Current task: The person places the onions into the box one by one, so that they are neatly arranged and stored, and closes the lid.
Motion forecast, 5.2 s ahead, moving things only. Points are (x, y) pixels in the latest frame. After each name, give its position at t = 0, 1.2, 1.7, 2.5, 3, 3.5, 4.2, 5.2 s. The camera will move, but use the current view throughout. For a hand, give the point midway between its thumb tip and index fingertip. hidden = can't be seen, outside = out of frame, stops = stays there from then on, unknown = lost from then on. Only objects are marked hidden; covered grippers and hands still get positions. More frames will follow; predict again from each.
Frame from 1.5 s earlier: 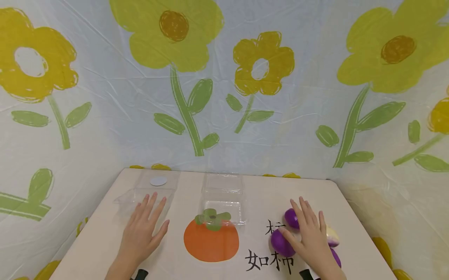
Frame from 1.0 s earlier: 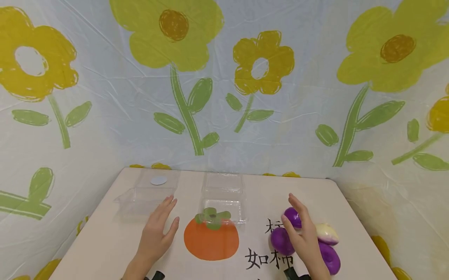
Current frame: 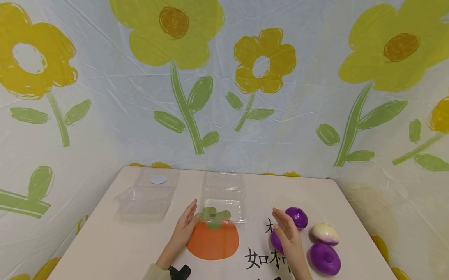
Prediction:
left hand: (198, 209) (200, 216) (199, 219) (199, 222) (197, 218) (199, 217) (201, 224) (201, 224)
right hand: (277, 219) (250, 226) (250, 229) (251, 231) (262, 229) (292, 225) (292, 230) (281, 236)

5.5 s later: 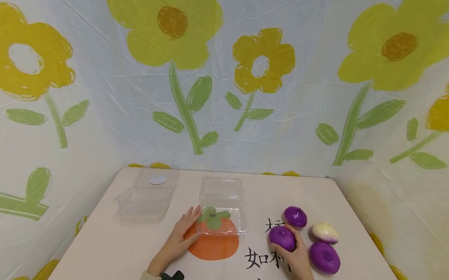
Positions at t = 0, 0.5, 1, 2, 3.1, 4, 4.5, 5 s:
purple onion: (283, 239) (277, 228) (267, 213) (226, 203) (213, 214) stops
right hand: (281, 234) (277, 225) (266, 210) (223, 202) (209, 215) (213, 215) (220, 207) (252, 195)

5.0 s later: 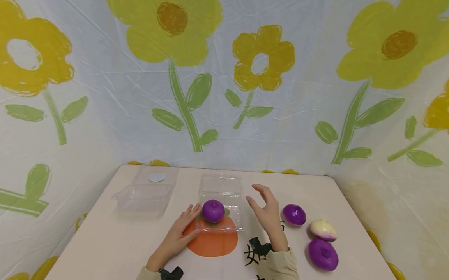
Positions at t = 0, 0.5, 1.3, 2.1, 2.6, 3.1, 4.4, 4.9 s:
glossy purple onion: (295, 215) (295, 215) (295, 215) (293, 213) (292, 209) (282, 202) (238, 212) (235, 215)
right hand: (251, 192) (283, 196) (298, 204) (294, 212) (291, 207) (282, 200) (237, 213) (231, 216)

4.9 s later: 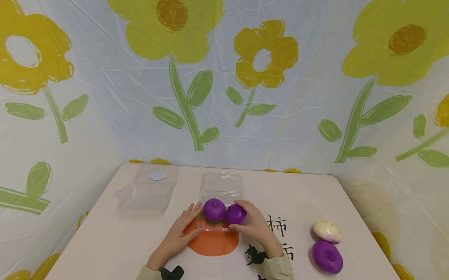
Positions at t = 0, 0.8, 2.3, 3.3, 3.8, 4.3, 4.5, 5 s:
right hand: (232, 215) (232, 213) (251, 183) (256, 174) (255, 178) (256, 193) (254, 199) (253, 207)

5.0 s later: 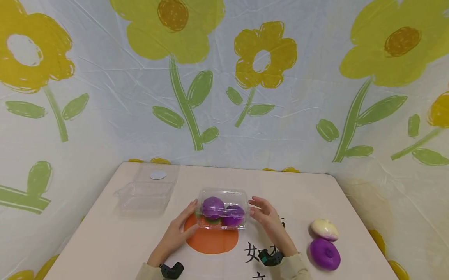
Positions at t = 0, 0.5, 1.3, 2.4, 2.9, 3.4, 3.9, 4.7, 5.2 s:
left hand: (198, 216) (194, 217) (198, 227) (201, 226) (201, 227) (201, 228) (201, 228) (201, 228) (202, 222)
right hand: (252, 205) (251, 211) (249, 219) (246, 229) (248, 229) (247, 229) (247, 229) (247, 229) (246, 224)

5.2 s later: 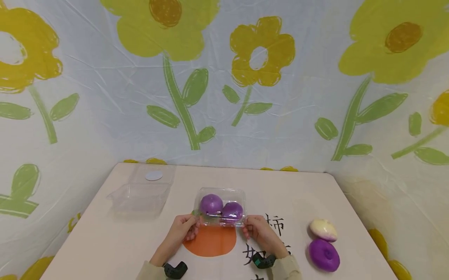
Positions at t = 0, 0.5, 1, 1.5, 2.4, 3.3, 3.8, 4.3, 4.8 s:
clear plastic clamshell box: (220, 208) (221, 194) (221, 182) (220, 175) stops
purple onion: (211, 205) (212, 192) (213, 180) (212, 174) stops
glossy purple onion: (232, 213) (232, 199) (231, 185) (229, 178) stops
left hand: (199, 224) (200, 209) (202, 195) (201, 185) (202, 190) (134, 190) (91, 188) (105, 192) (110, 197)
right hand: (244, 226) (244, 211) (243, 196) (239, 188) (250, 183) (203, 182) (179, 194) (169, 194) (167, 201)

